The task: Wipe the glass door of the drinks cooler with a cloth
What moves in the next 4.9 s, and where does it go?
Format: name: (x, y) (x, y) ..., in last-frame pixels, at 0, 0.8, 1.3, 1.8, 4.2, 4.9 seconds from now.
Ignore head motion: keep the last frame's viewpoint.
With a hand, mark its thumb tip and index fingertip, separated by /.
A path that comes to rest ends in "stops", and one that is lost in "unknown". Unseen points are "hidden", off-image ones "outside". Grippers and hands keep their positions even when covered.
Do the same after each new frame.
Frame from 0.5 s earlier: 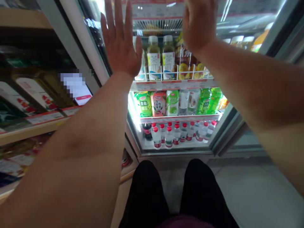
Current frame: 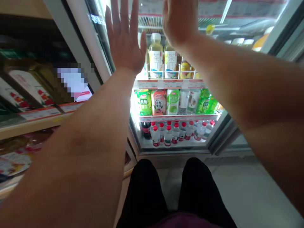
left hand: (144, 32)/outside (144, 35)/outside (144, 35)/outside (145, 35)/outside (143, 35)/(136, 2) (143, 36)/(129, 2)
right hand: (167, 4)/outside (180, 6)/outside (200, 8)/outside outside unknown

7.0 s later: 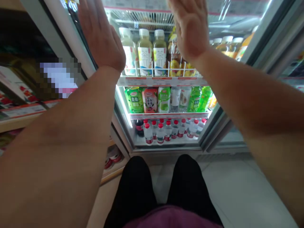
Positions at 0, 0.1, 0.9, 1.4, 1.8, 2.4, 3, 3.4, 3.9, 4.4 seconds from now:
beige patterned cloth: (177, 11) (181, 12) (237, 12) (254, 20) (260, 38) (212, 71) (200, 39) (157, 50) (129, 56) (133, 77)
left hand: (103, 27)/outside (103, 28)/outside (105, 26)/outside (104, 27)/outside (106, 26)/outside (109, 25)/outside (126, 80)/(119, 60) (126, 80)/(119, 62) (126, 80)/(120, 64) (125, 79)/(116, 60)
right hand: (171, 22)/(161, 1) (174, 35)/(164, 16) (207, 50)/(218, 18) (221, 50)/(240, 22) (230, 60)/(248, 39) (200, 88)/(199, 71) (191, 68)/(186, 52) (158, 77)/(147, 66) (130, 74)/(120, 66) (137, 88)/(123, 82)

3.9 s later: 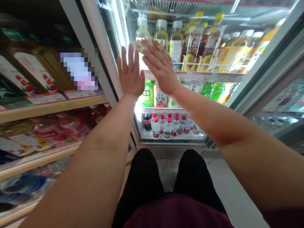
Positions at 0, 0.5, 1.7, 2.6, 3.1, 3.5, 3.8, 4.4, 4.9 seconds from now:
beige patterned cloth: (150, 46) (151, 69) (178, 101) (205, 108) (200, 108) (184, 110) (166, 111) (151, 117) (171, 121)
left hand: (146, 70)/(139, 54) (145, 70)/(136, 51) (146, 71)/(133, 53) (147, 102)/(138, 90) stops
right hand: (150, 65)/(140, 57) (154, 80)/(141, 74) (182, 107)/(173, 105) (209, 114)/(201, 111) (202, 117)/(194, 114) (187, 118)/(178, 116) (169, 118)/(162, 115) (154, 126)/(147, 124) (173, 128)/(168, 127)

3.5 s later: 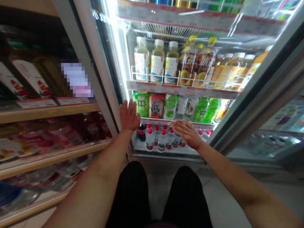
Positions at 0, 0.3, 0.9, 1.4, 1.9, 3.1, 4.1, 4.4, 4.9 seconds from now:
beige patterned cloth: (178, 124) (159, 123) (144, 129) (165, 133) (187, 134) (225, 103) (151, 99) (143, 96) (180, 30)
right hand: (181, 132)/(171, 129) (162, 131)/(155, 127) (146, 138)/(140, 135) (167, 142)/(162, 140) (189, 140)/(182, 137) (213, 113)/(217, 101) (154, 111)/(144, 103) (145, 106)/(134, 100) (173, 54)/(166, 33)

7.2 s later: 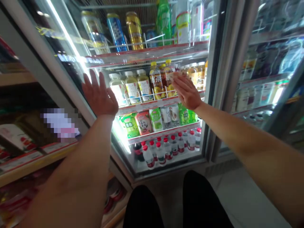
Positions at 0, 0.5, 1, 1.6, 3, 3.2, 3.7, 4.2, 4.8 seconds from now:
beige patterned cloth: (177, 77) (197, 82) (205, 64) (178, 47) (109, 45) (114, 27) (137, 25) (163, 36) (184, 25)
left hand: (110, 90)/(101, 73) (111, 90)/(102, 74) (112, 91)/(102, 74) (111, 90)/(105, 79) (112, 89)/(103, 74) (112, 89)/(103, 75) stops
right hand: (178, 95)/(170, 86) (191, 93)/(188, 80) (198, 72)/(196, 59) (177, 65)/(171, 50) (113, 61)/(98, 50) (111, 42)/(100, 28) (135, 45)/(126, 30) (160, 50)/(153, 38) (180, 45)/(175, 31)

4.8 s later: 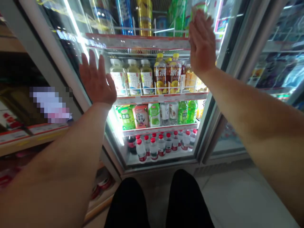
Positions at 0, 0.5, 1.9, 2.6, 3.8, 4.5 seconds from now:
beige patterned cloth: (200, 15) (227, 7) (90, 52) (95, 42) (93, 48) (89, 24)
left hand: (112, 77)/(101, 56) (112, 75)/(102, 57) (117, 79)/(107, 61) (106, 68)/(101, 45) (107, 63)/(87, 40) (100, 43)/(85, 18)
right hand: (192, 37)/(189, 21) (212, 23)/(215, 8) (95, 57)/(88, 35) (177, 77)/(172, 62) (177, 78)/(172, 64) (177, 80)/(172, 64)

